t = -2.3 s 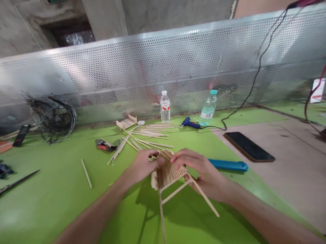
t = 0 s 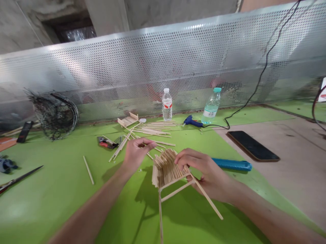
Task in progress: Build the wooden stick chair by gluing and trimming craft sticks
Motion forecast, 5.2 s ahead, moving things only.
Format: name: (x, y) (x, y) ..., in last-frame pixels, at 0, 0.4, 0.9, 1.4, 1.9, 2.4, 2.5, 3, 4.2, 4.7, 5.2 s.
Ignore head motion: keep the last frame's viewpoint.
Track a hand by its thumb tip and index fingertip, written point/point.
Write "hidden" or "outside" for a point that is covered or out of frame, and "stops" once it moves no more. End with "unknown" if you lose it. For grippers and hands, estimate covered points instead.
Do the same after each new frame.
wooden stick chair: (169, 172) (169, 172) (169, 172) (169, 161) (170, 173) (168, 173) (167, 176) stops
left hand: (156, 143)/(156, 144) (152, 139)/(151, 143) (138, 131)/(135, 127) (151, 137)/(156, 135) (167, 156)/(168, 151) (165, 157)/(163, 154) (166, 159)/(164, 155) (164, 161)/(164, 157) (162, 159)/(161, 153) (162, 159)/(166, 157) (162, 159)/(163, 158)
right hand: (187, 173)/(180, 173) (187, 172)/(180, 173) (188, 173)/(180, 172) (190, 163)/(185, 165) (187, 171)/(177, 171) (194, 174)/(172, 174) (192, 173)/(172, 175) (174, 155)/(169, 153) (169, 154)/(165, 155) stops

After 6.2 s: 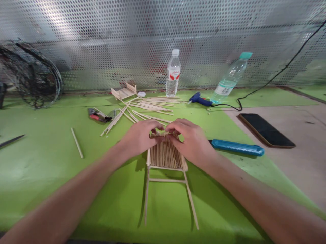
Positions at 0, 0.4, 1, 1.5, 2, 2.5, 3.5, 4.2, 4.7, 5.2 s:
left hand: (163, 137)/(165, 132) (163, 138)/(167, 136) (163, 139)/(161, 144) (163, 139)/(168, 137) (166, 139)/(166, 140) (168, 140)/(167, 139) (168, 140)/(172, 133) stops
right hand: (172, 134)/(167, 133) (172, 133)/(167, 132) (170, 136)/(167, 131) (170, 136)/(166, 130) (170, 136)/(162, 129) (170, 136)/(160, 130) (165, 139)/(159, 125) stops

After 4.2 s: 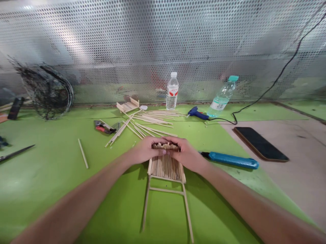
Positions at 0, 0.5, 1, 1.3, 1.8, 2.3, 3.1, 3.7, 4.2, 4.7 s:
left hand: (169, 152)/(171, 149) (168, 152)/(172, 147) (167, 152)/(172, 147) (167, 152)/(172, 147) (167, 151)/(173, 146) (167, 149)/(173, 143) (168, 148)/(173, 142) (160, 136)/(165, 132) stops

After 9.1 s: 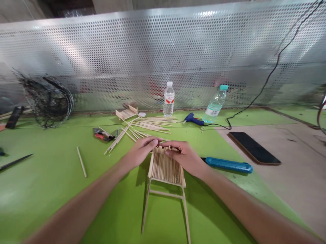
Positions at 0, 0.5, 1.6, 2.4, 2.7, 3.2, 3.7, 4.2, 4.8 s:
wooden stick chair: (167, 169) (169, 167) (170, 169) (170, 172) (170, 174) (171, 177) (172, 176) (172, 175) (172, 167)
left hand: (159, 141)/(163, 142) (159, 141)/(165, 145) (163, 144)/(168, 145) (164, 146)/(168, 145) (166, 148)/(170, 147) (167, 150)/(170, 152) (167, 150)/(169, 153) (163, 145)/(169, 149) (157, 139)/(164, 146)
right hand: (165, 151)/(158, 144) (167, 149)/(160, 143) (166, 151)/(158, 141) (166, 153)/(158, 147) (167, 154)/(164, 152) (168, 159)/(170, 157) (170, 158)/(169, 158) (171, 157)/(171, 158) (172, 148)/(171, 150)

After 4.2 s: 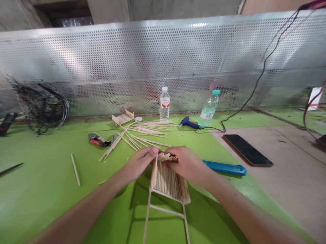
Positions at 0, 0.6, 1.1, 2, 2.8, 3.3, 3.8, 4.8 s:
wooden stick chair: (168, 180) (167, 172) (167, 172) (161, 164) (146, 146) (138, 145) (160, 158) (161, 153)
left hand: (158, 149)/(164, 154) (152, 144)/(159, 150) (150, 145)/(165, 151) (150, 144)/(163, 153) (134, 134)/(147, 137) (150, 160)/(129, 125) (156, 173)/(146, 138) (156, 165)/(155, 141)
right hand: (167, 161)/(166, 163) (167, 153)/(166, 154) (167, 152)/(163, 149) (168, 147)/(165, 145) (177, 137)/(176, 138) (177, 137)/(174, 143) (177, 144)/(163, 147) (170, 154)/(163, 148)

